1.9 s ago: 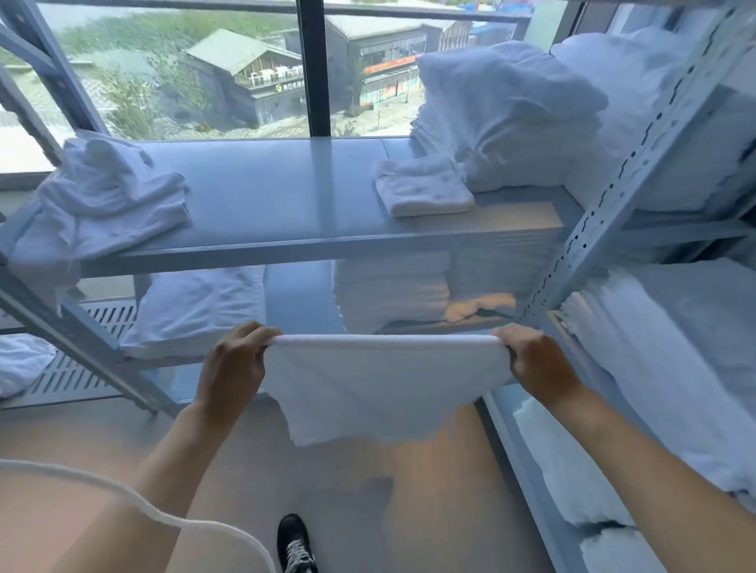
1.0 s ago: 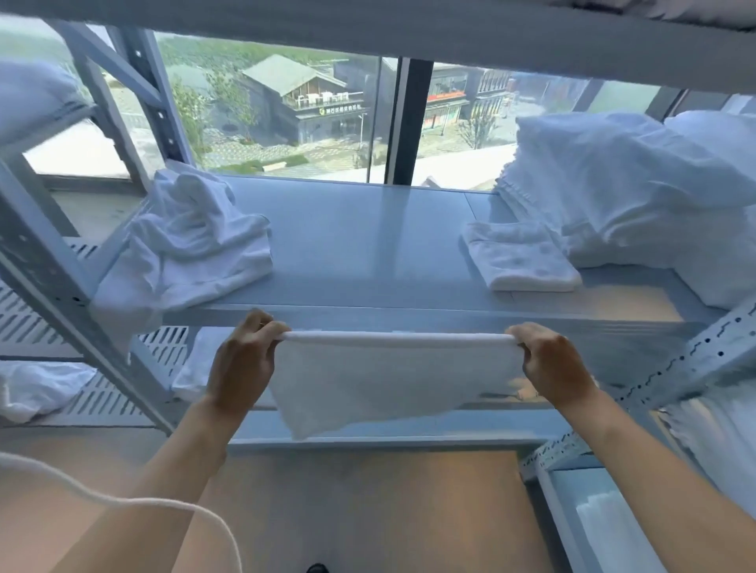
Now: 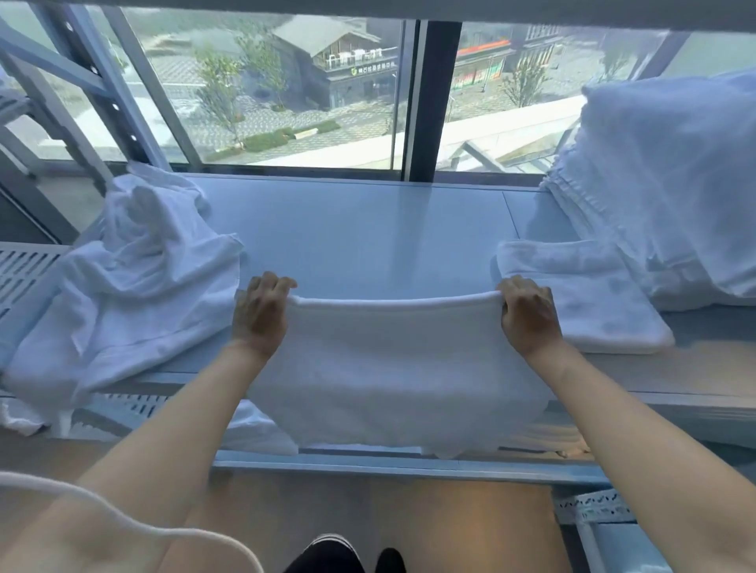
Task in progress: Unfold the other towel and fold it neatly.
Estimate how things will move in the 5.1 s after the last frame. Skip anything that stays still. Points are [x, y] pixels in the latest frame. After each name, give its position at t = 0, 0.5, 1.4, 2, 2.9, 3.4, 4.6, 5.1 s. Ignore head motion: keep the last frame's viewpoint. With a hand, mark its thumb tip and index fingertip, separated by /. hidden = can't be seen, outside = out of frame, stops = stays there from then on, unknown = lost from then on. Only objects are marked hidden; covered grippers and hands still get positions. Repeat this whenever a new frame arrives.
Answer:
white hand towel: [396, 369] [385, 363] [374, 344] [380, 328] [375, 309] [374, 285] [376, 292] [379, 276]
left hand: [261, 316]/[285, 292] [259, 309]/[279, 299] [338, 333]/[332, 303] [349, 303]/[341, 276] [337, 312]/[327, 285] [360, 301]/[357, 277] [256, 360]/[275, 344] [271, 330]/[287, 317]
right hand: [521, 308]/[507, 303] [447, 330]/[436, 309] [397, 319]/[396, 290] [421, 340]/[427, 309] [417, 304]/[423, 274] [410, 296]/[411, 269] [491, 370]/[462, 343] [503, 334]/[475, 313]

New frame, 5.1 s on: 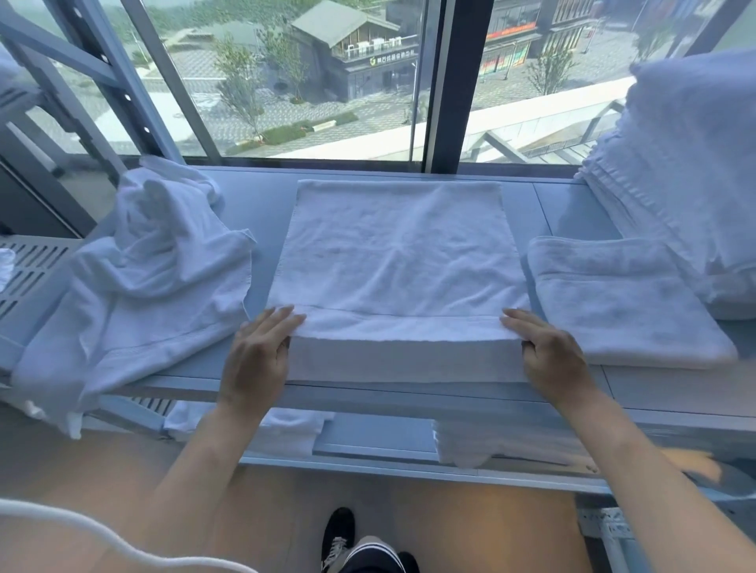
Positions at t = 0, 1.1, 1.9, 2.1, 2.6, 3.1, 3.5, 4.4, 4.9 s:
white hand towel: [399, 278] [394, 300] [398, 304] [397, 307] [399, 329] [399, 337] [400, 359] [404, 370] [333, 484]
left hand: [282, 335]/[299, 321] [279, 416]/[297, 388] [391, 325]/[388, 291] [348, 313]/[338, 284] [359, 334]/[348, 308] [347, 320]/[344, 289] [339, 391]/[335, 349] [288, 401]/[319, 370] [161, 507]/[203, 481]
right hand: [536, 344]/[504, 319] [547, 390]/[512, 363] [414, 316]/[411, 285] [453, 304]/[458, 274] [471, 361]/[476, 329] [466, 323]/[464, 292] [475, 397]/[475, 356] [517, 424]/[492, 377] [539, 533]/[488, 484]

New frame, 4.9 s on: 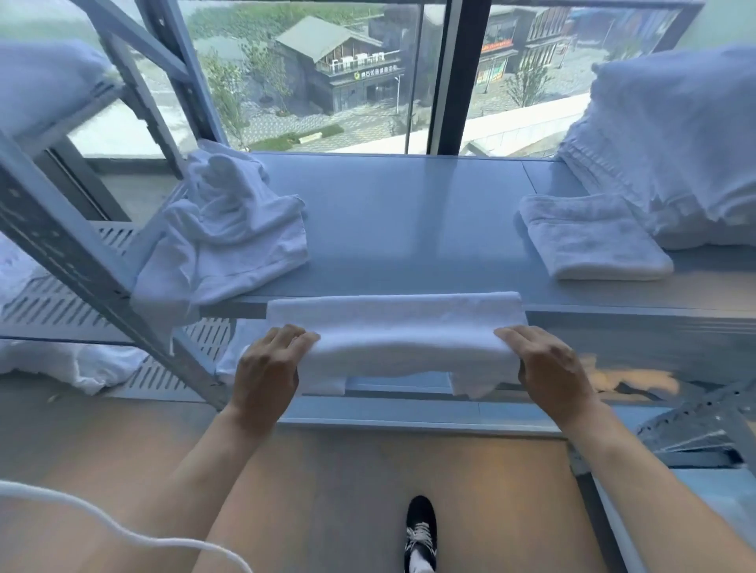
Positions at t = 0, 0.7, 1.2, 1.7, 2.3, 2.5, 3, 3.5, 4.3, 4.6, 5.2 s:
white hand towel: [399, 337] [422, 348] [438, 291] [438, 264] [424, 255] [424, 254] [424, 258] [429, 230] [426, 247] [421, 254] [425, 255]
left hand: [282, 353]/[310, 336] [298, 332]/[324, 321] [330, 256]/[352, 241] [350, 230]/[364, 207] [414, 269]/[414, 249] [432, 310]/[427, 274] [362, 302]/[378, 279] [339, 170]/[355, 162] [365, 283]/[368, 263] [408, 255]/[408, 235] [393, 261]/[378, 241]
right hand: [539, 362]/[504, 335] [554, 352]/[534, 334] [550, 265]/[528, 253] [512, 237]/[503, 215] [451, 263]/[448, 243] [437, 307]/[434, 270] [514, 300]/[485, 273] [520, 170]/[515, 174] [516, 291]/[492, 263] [438, 260]/[436, 237] [425, 249]/[439, 234]

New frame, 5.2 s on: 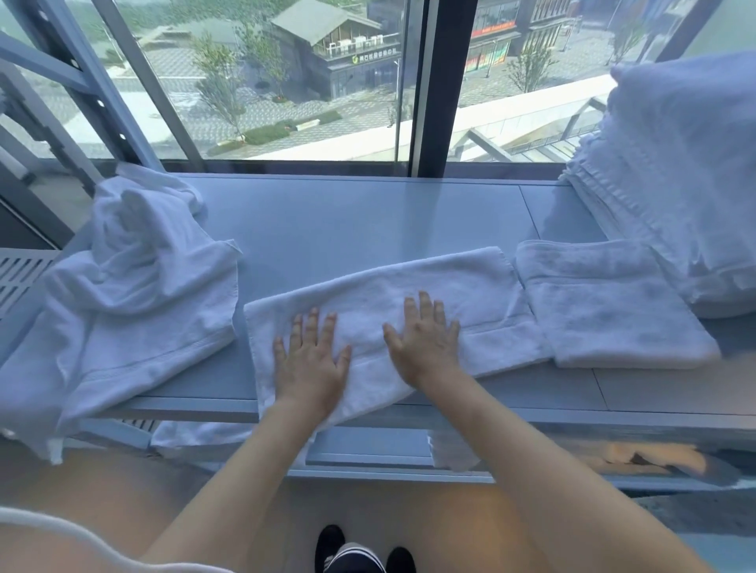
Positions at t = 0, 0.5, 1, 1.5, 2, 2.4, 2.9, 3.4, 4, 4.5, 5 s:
white hand towel: [390, 331] [383, 361] [404, 364] [407, 380] [407, 388] [344, 472] outside [412, 563] [419, 386] [423, 361] [397, 340]
left hand: [346, 343]/[329, 311] [361, 333]/[359, 300] [380, 366]/[361, 331] [391, 426]/[390, 372] [367, 428]/[387, 388] [287, 529]/[317, 495] outside [347, 528]/[378, 498] [333, 352]/[348, 317] [321, 369]/[351, 350] [322, 402]/[349, 380]
right hand: [389, 325]/[410, 298] [389, 356]/[379, 308] [410, 366]/[409, 319] [419, 417]/[415, 364] [424, 431]/[417, 377] [416, 510]/[388, 482] outside [499, 531]/[463, 498] [457, 302]/[429, 288] [382, 365]/[383, 351] [424, 406]/[407, 356]

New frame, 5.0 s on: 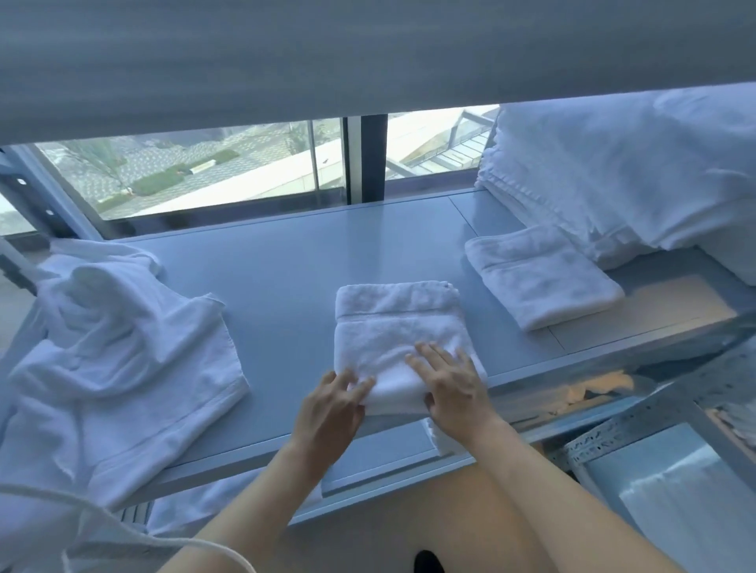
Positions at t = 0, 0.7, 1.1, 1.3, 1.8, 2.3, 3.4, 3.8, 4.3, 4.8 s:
white hand towel: [402, 343] [397, 344] [410, 311] [423, 305] [408, 310] [362, 348] [400, 299] [476, 288] [481, 302] [523, 280]
folded white towel: [541, 278] [541, 278] [541, 278] [541, 278] [526, 281] [493, 307] [566, 313] [566, 313] hidden hidden
left hand: [352, 416]/[371, 389] [364, 406]/[373, 381] [391, 367]/[394, 346] [412, 343]/[407, 335] [423, 346]/[417, 322] [374, 394]/[373, 362] [379, 321]/[364, 280] [468, 302]/[452, 267] [484, 321]/[456, 296] [532, 298]/[507, 270]
right hand: [438, 392]/[412, 354] [456, 387]/[425, 348] [466, 346]/[434, 309] [498, 299]/[490, 265] [487, 305]/[489, 279] [445, 335]/[448, 306] [442, 287]/[455, 253] [523, 271]/[536, 242] [495, 313]/[486, 284] [539, 285]/[531, 262]

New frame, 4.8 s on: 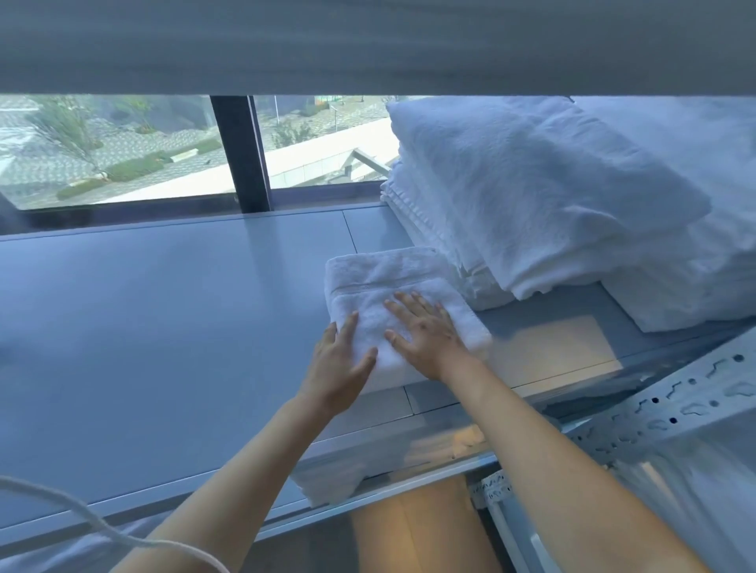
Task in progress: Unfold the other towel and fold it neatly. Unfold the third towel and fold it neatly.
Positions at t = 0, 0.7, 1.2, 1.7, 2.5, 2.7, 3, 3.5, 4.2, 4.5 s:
white hand towel: [402, 313] [371, 315] stops
crumpled white towel: outside outside outside outside [192, 385] [179, 395] [203, 392] [200, 411] [183, 451] [185, 436]
left hand: [372, 346]/[353, 309] [17, 390]/outside outside outside [74, 487]/[66, 444] [27, 501]/[27, 479] [118, 405]/[108, 358] outside [48, 425]/[76, 408] outside
right hand: [388, 329]/[389, 299] [95, 366]/[97, 326] outside outside [192, 453]/[184, 403] [166, 466]/[169, 422] [138, 360]/[136, 314] [258, 378]/[243, 360] [122, 405]/[126, 394] [196, 391]/[194, 357]

